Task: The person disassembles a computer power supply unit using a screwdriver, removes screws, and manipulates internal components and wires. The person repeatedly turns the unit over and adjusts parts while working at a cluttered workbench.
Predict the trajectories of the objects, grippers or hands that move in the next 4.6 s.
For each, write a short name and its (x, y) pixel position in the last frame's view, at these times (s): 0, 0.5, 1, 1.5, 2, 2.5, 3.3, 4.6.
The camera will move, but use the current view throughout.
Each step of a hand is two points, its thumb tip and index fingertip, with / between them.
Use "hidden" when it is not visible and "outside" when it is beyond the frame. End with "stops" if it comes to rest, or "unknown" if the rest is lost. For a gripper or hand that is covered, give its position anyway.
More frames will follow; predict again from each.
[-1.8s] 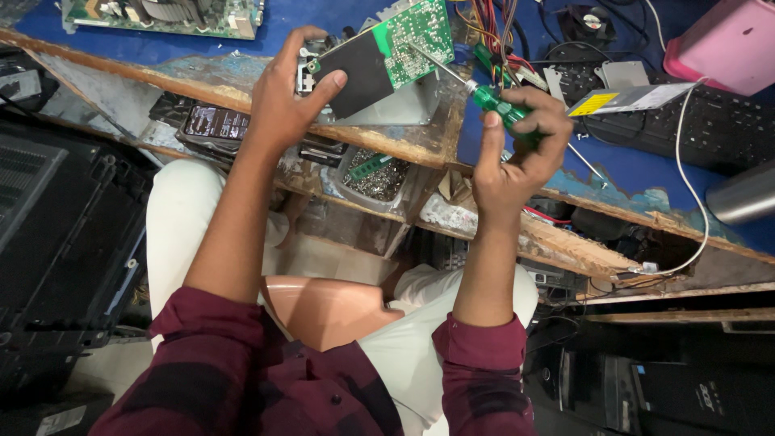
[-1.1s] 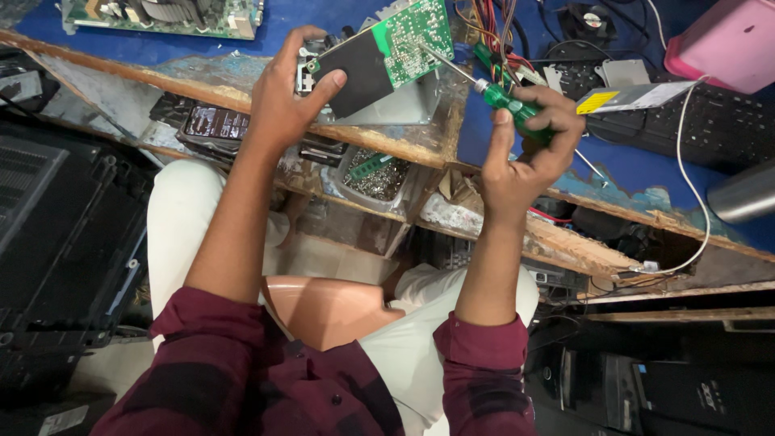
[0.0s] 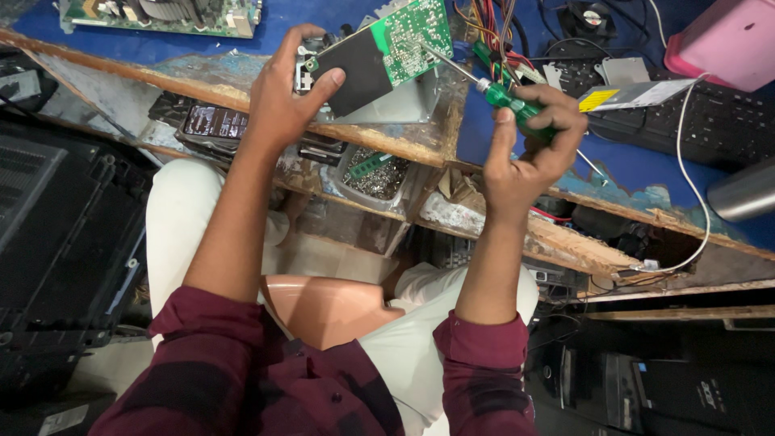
green-handled screwdriver: (503, 101) (489, 101) (499, 100) (502, 101) (484, 101) (491, 100) (505, 101) (527, 107)
right hand: (507, 108)/(535, 120) (493, 111)/(525, 121) (504, 109)/(532, 120) (509, 109)/(536, 122) (487, 111)/(517, 122) (495, 110)/(526, 121) (512, 113)/(541, 124) (537, 107)/(567, 119)

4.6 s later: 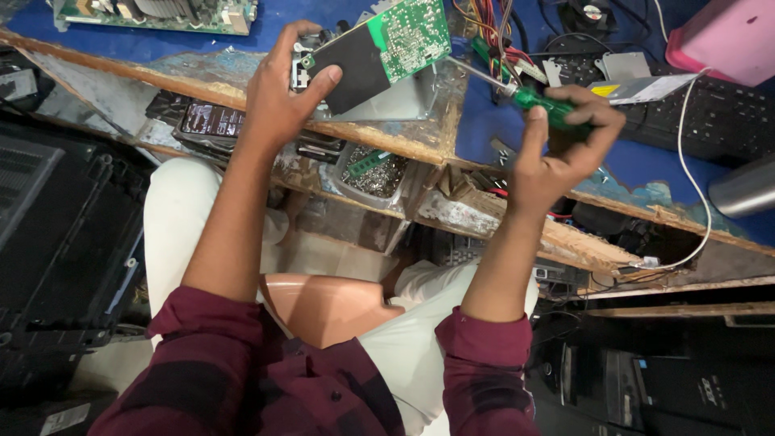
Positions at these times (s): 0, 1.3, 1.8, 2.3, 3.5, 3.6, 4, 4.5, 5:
green-handled screwdriver: (529, 101) (535, 94) (519, 92) (520, 83) (520, 91) (520, 91) (519, 96) (520, 96) (526, 129)
right hand: (539, 101)/(571, 113) (543, 94)/(579, 97) (522, 98)/(556, 99) (526, 95)/(590, 67) (538, 127)/(568, 98) (540, 128)/(567, 97) (531, 132)/(569, 115) (527, 129)/(570, 119) (542, 127)/(575, 124)

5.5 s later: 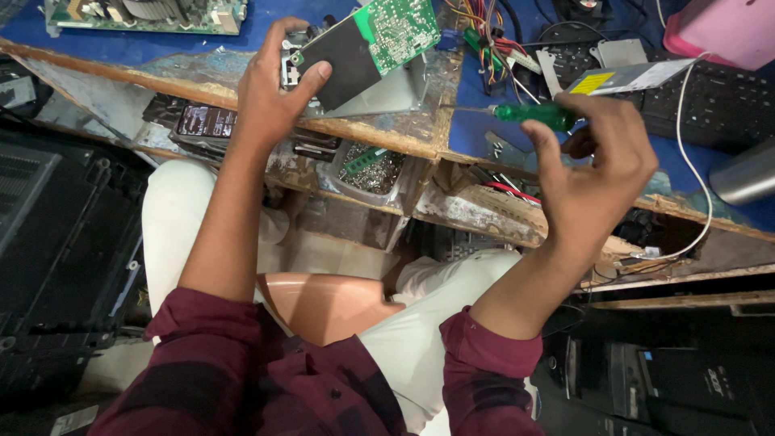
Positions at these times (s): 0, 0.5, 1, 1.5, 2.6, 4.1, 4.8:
green-handled screwdriver: (518, 114) (523, 118) (507, 96) (510, 125) (507, 88) (484, 135) (484, 135)
power supply circuit board with wires: (369, 50) (370, 51) (371, 53) (371, 51) (368, 53) (371, 58) (372, 80)
left hand: (327, 68)/(303, 28) (329, 68)/(303, 28) (328, 71)/(303, 31) (328, 70)/(301, 30) (324, 73)/(299, 33) (345, 118)/(305, 41) (327, 125)/(307, 38)
right hand: (527, 118)/(563, 101) (542, 109)/(577, 90) (489, 90)/(547, 57) (487, 106)/(551, 101) (488, 84)/(550, 55) (368, 108)/(424, 7) (401, 97)/(428, 31)

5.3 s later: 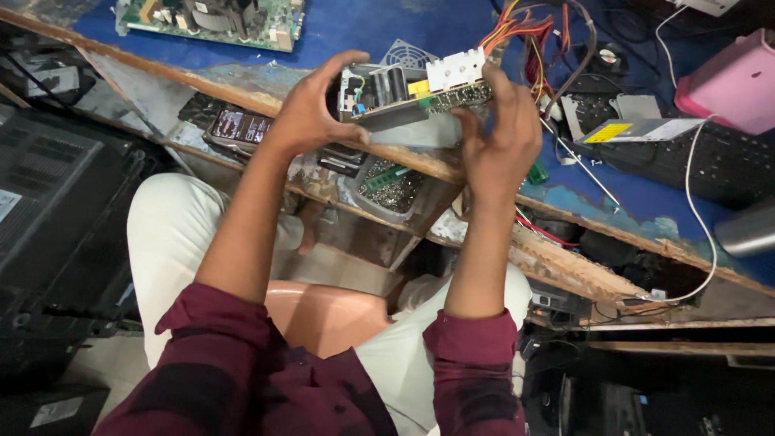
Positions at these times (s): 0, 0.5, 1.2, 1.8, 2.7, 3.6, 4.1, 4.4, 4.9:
power supply circuit board with wires: (418, 94) (422, 108) (415, 111) stops
left hand: (368, 144)/(362, 59) (367, 152)/(366, 57) (345, 93)/(362, 57) (372, 145)/(371, 59) (363, 154)/(370, 62) (364, 149)/(371, 68) (368, 154)/(368, 66) stops
right hand: (453, 105)/(489, 63) (470, 102)/(491, 88) (445, 120)/(475, 87) (435, 120)/(479, 73) (434, 113)/(480, 76) (413, 131)/(466, 67) (416, 131)/(468, 81) (417, 130)/(469, 88) (412, 131)/(470, 90)

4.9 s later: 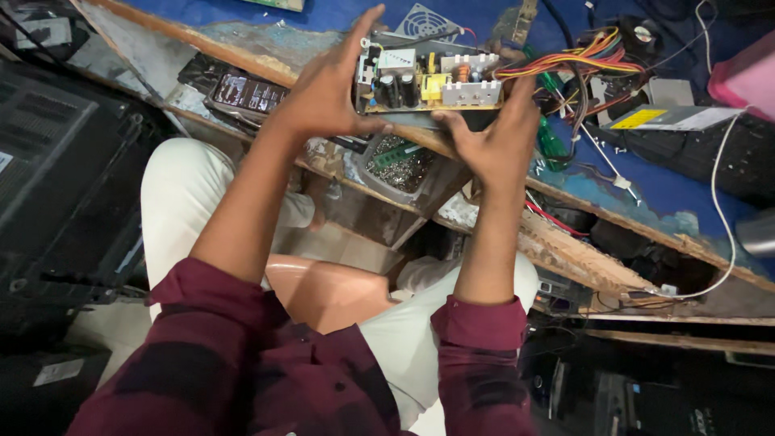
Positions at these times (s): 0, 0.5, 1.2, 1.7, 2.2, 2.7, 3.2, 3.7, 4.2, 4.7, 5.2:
power supply circuit board with wires: (434, 84) (429, 83) (431, 90) (437, 92) (451, 97) (459, 94) (453, 94) (451, 86) (432, 84) (430, 95) (427, 99)
grey metal power supply case: (426, 82) (425, 82) (424, 86) (431, 88) (450, 76) (455, 81) (449, 79) (456, 58) (430, 82) (429, 86) (429, 88)
left hand: (385, 130)/(374, 6) (386, 130)/(376, 7) (386, 137)/(385, 16) (397, 143)/(385, 22) (408, 93)/(393, 22) (474, 100)/(494, 75) (468, 99)/(485, 83) (458, 130)/(460, 56) (370, 141)/(383, 26) (371, 138)/(390, 41) (369, 144)/(390, 42)
right hand: (431, 106)/(499, 63) (425, 111)/(495, 54) (444, 115)/(493, 58) (443, 125)/(503, 57) (493, 138)/(507, 127) (497, 131)/(507, 127) (490, 138)/(508, 118) (475, 141)/(517, 108) (430, 140)/(456, 103) (436, 123)/(441, 82) (435, 133)/(438, 100)

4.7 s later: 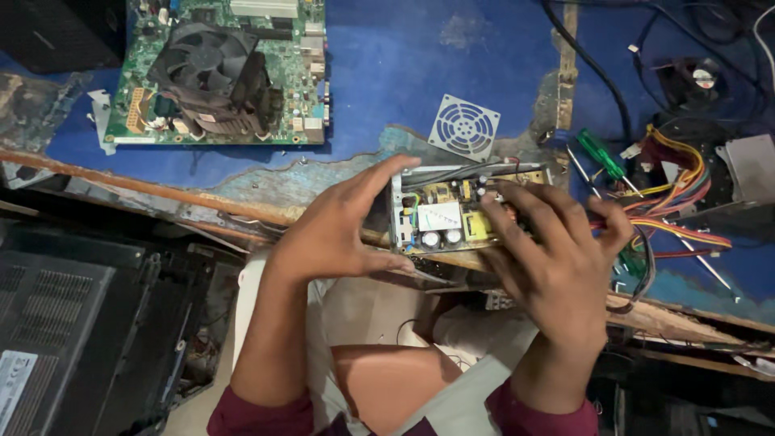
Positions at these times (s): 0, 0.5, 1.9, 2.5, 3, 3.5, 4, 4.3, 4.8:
grey metal power supply case: (470, 206) (470, 209) (473, 206) (473, 203) (476, 203) (473, 203) (472, 202) (466, 190) (468, 191)
left hand: (404, 271)/(413, 157) (403, 281)/(414, 160) (387, 252)/(396, 142) (399, 250)/(397, 142) (393, 246)/(401, 143) (393, 248)/(402, 146) (391, 244)/(402, 148) (388, 217)/(387, 132) (381, 222)/(383, 132)
right hand: (483, 242)/(485, 200) (482, 252)/(483, 221) (525, 254)/(511, 228) (487, 240)/(489, 207) (464, 237)/(454, 202) (469, 230)/(446, 208) (468, 238)/(441, 206) (485, 268)/(495, 234) (673, 276)/(694, 261)

